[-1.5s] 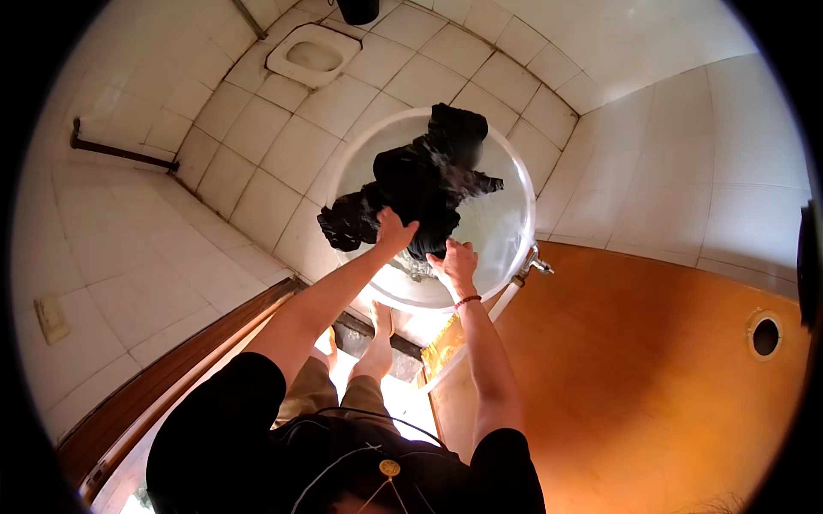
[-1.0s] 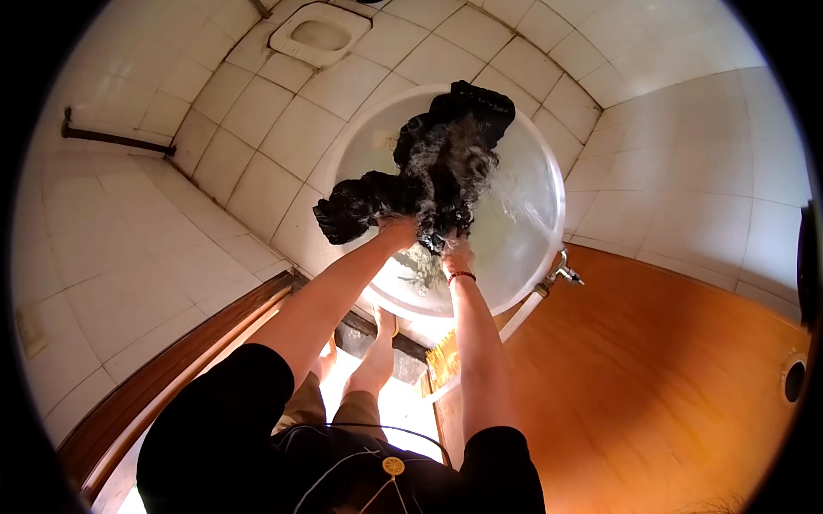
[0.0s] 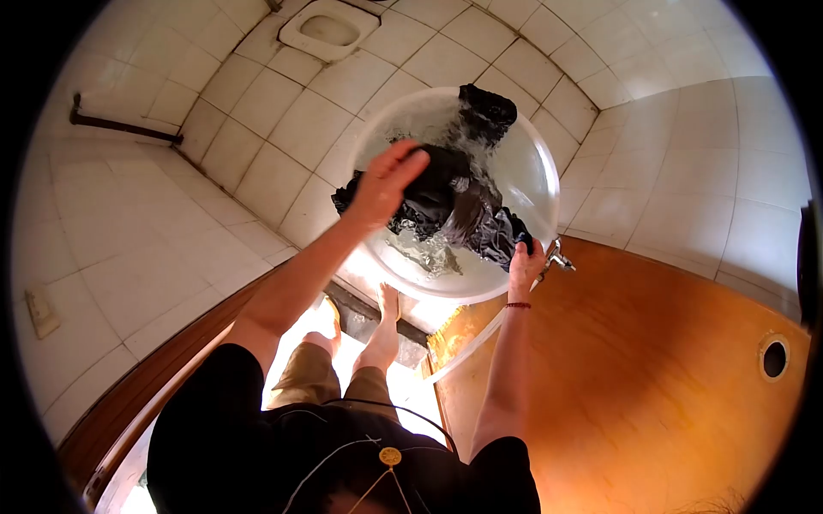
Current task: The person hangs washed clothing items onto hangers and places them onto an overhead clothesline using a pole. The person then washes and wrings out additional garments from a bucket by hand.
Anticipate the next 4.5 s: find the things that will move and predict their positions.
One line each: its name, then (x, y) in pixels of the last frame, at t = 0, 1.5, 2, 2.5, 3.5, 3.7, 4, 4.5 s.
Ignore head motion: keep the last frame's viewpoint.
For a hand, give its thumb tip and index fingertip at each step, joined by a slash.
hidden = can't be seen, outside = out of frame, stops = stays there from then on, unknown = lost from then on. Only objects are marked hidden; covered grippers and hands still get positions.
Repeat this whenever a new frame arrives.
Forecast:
brown shirt with black sleeves: (482, 221) (477, 205) (481, 216) (606, 214) (477, 198) (467, 205) (471, 210) (512, 243)
black garment: (411, 190) (385, 175) (395, 190) (373, 180) stops
left hand: (417, 155)/(424, 152) (435, 186)/(431, 160) (436, 175)/(422, 173) (504, 224)/(501, 178) (433, 212)/(438, 189) (434, 219)/(438, 207) (449, 198)/(448, 206) (475, 210)/(484, 212)
right hand: (522, 244)/(522, 240) (474, 228)/(488, 224) (497, 227)/(500, 225) (700, 270)/(690, 242) (445, 220)/(466, 187) (456, 227)/(468, 208) (488, 227)/(491, 208) (569, 285)/(569, 247)

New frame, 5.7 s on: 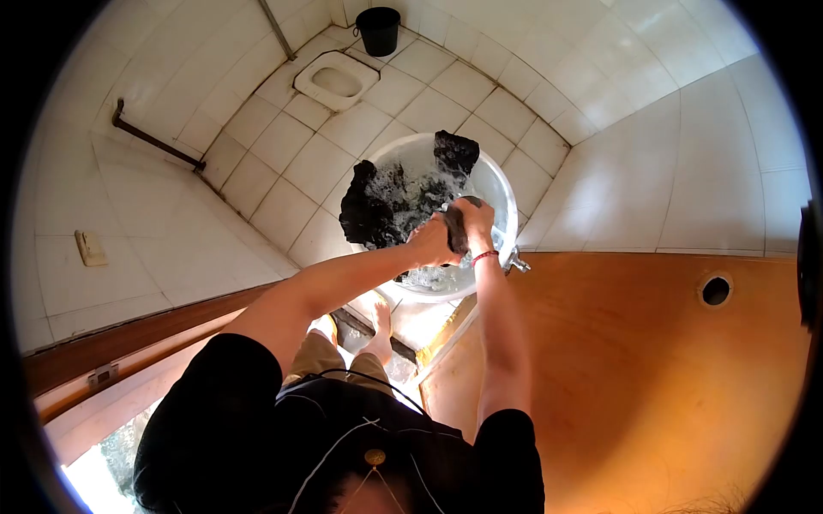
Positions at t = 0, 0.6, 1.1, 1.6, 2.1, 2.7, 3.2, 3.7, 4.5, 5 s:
brown shirt with black sleeves: (457, 227) (430, 232) (447, 227) (369, 265) (236, 409) (200, 473) (169, 486) (157, 498) (148, 491) (145, 491)
left hand: (452, 260)/(438, 226) (419, 223)/(412, 204) (463, 295)/(470, 284) (362, 298)/(363, 264) (226, 413)/(222, 407) (207, 496)/(209, 499) (162, 509)/(165, 512) outside (150, 498)/(149, 496) (141, 494)/(141, 492)
right hand: (455, 203)/(458, 204) (474, 220)/(452, 217) (427, 204)/(429, 210) (370, 229)/(362, 233) (243, 403)/(236, 395) (185, 444)/(186, 446) (151, 443)/(151, 443) (131, 461)/(128, 458) (135, 492)/(137, 493) (141, 488)/(141, 486)

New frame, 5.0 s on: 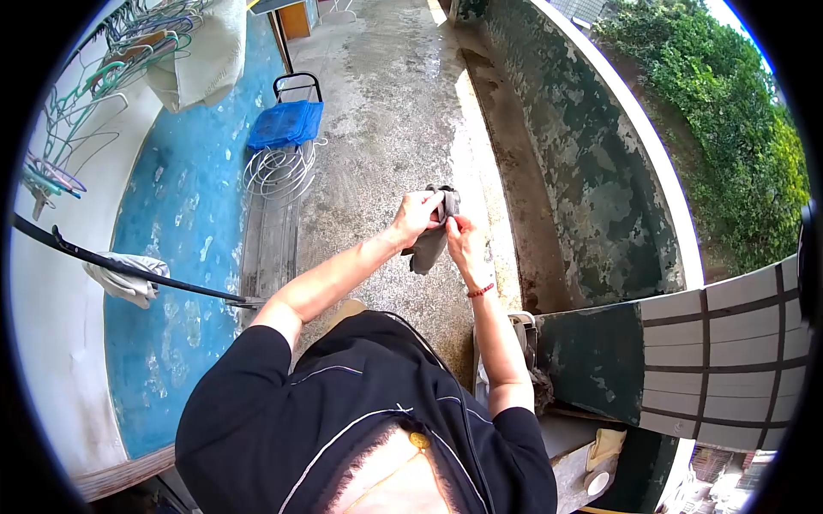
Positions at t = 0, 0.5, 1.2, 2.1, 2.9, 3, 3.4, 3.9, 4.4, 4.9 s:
brown shirt with black sleeves: (431, 234) (430, 99) (431, 22) outside outside outside outside outside outside outside
left hand: (439, 193)/(445, 203) (373, 47)/(379, 51) (472, 11)/(473, 13) outside outside outside outside outside outside outside
right hand: (451, 219)/(452, 224) (537, 118)/(534, 122) (428, 26)/(426, 31) outside outside outside outside outside outside outside

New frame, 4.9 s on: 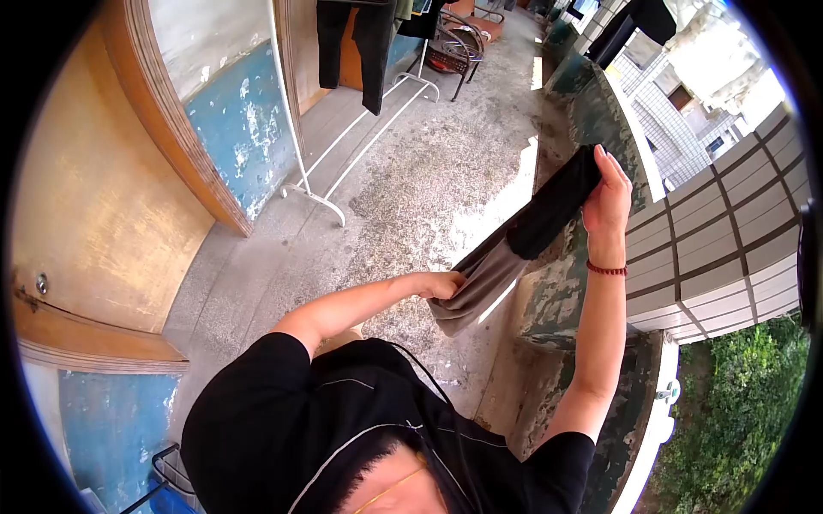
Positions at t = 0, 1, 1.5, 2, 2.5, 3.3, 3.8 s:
brown shirt with black sleeves: (512, 247) (523, 74) (537, 90) (535, 76) (527, 70) (546, 54) (536, 59)
left hand: (460, 296)/(472, 295) (522, 107)/(520, 91) (545, 59)/(547, 59) (529, 56)/(531, 56) (529, 63)/(531, 71) (547, 41)/(548, 43) (547, 42)/(549, 44)
right hand: (599, 147)/(593, 145) (560, 29)/(560, 25) (566, 68)/(568, 72) (560, 73)/(553, 70) (548, 49)/(545, 48) (560, 52)/(561, 56) (530, 65)/(527, 66)

